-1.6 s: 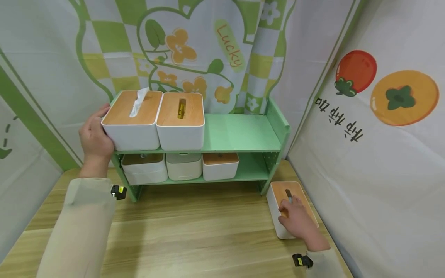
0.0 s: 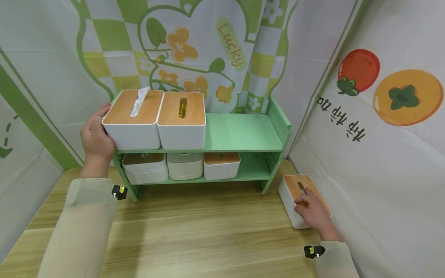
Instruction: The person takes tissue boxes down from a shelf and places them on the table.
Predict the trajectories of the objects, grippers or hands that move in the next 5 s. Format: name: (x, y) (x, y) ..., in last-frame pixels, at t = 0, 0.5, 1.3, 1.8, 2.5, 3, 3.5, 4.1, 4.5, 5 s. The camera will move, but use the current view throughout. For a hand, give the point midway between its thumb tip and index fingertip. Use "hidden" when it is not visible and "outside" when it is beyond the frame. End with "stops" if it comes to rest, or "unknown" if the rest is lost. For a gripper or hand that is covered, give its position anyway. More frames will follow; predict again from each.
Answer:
right hand: (287, 203) (288, 203) (288, 203) (287, 198) (264, 184) (236, 178) (220, 168) (205, 154) (197, 143) (193, 133)

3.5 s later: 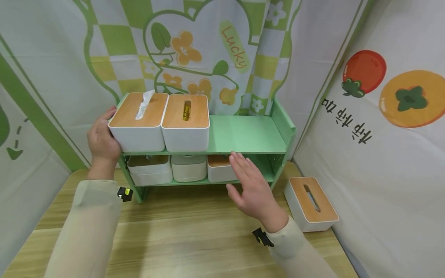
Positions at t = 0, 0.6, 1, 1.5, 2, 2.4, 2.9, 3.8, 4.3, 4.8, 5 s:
white tissue box with wooden lid and yellow pack inside: (186, 122) (186, 122) (186, 122) (186, 123) (186, 123) (189, 124) (195, 126) (207, 127) (209, 127) (214, 128) (215, 127)
right hand: (223, 170) (209, 157) (200, 145) (196, 135) (195, 130) (196, 131) (199, 131) (205, 133) (206, 133) stops

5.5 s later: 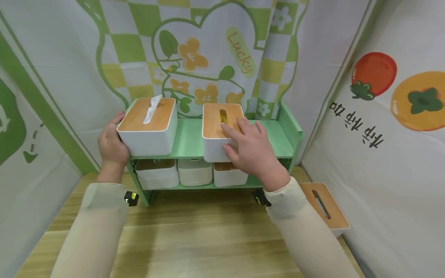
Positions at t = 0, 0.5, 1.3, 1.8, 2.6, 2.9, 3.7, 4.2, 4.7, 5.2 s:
white tissue box with wooden lid and yellow pack inside: (224, 132) (228, 132) (232, 134) (236, 135) (243, 136) (243, 136) (243, 137) (245, 140) stops
right hand: (218, 136) (221, 138) (224, 140) (229, 141) (236, 142) (256, 130) (255, 143) (258, 144) (258, 139) (256, 138)

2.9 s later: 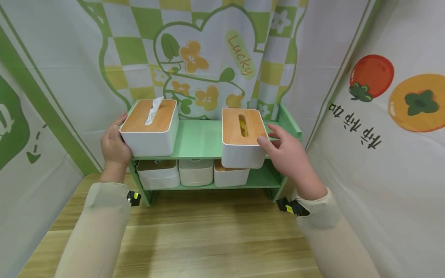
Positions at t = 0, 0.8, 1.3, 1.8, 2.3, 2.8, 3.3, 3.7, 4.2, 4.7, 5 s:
white tissue box with wooden lid and yellow pack inside: (243, 137) (243, 138) (245, 141) (245, 142) (245, 142) (246, 144) (261, 148) (266, 159) (261, 180) (256, 205) (254, 215)
right hand: (255, 132) (255, 144) (257, 145) (258, 140) (256, 139) (257, 142) (271, 145) (277, 159) (271, 181) (268, 199) (266, 209)

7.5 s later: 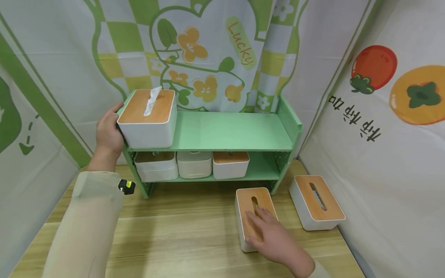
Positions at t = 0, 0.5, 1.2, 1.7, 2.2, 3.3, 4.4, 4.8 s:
white tissue box with wooden lid and yellow pack inside: (257, 219) (269, 219) (280, 215) (286, 214) (289, 213) (293, 212) (292, 201) (292, 201)
right hand: (241, 221) (250, 227) (263, 225) (269, 222) (273, 222) (278, 222) (246, 178) (222, 157)

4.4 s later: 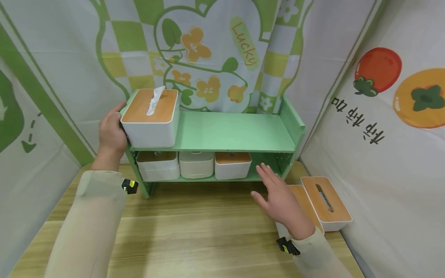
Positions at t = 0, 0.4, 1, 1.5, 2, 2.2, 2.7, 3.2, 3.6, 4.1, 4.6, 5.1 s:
white tissue box with wooden lid and tissue sticking out: (151, 117) (151, 117) (151, 117) (151, 117) (152, 118) (152, 119) (156, 121) (162, 126) (166, 127) (180, 128) (180, 128) (184, 132)
right hand: (248, 179) (224, 158) (187, 139) (161, 132) (160, 132) (157, 130) (159, 133) (166, 136) (167, 138) (198, 128) (202, 129) (202, 137)

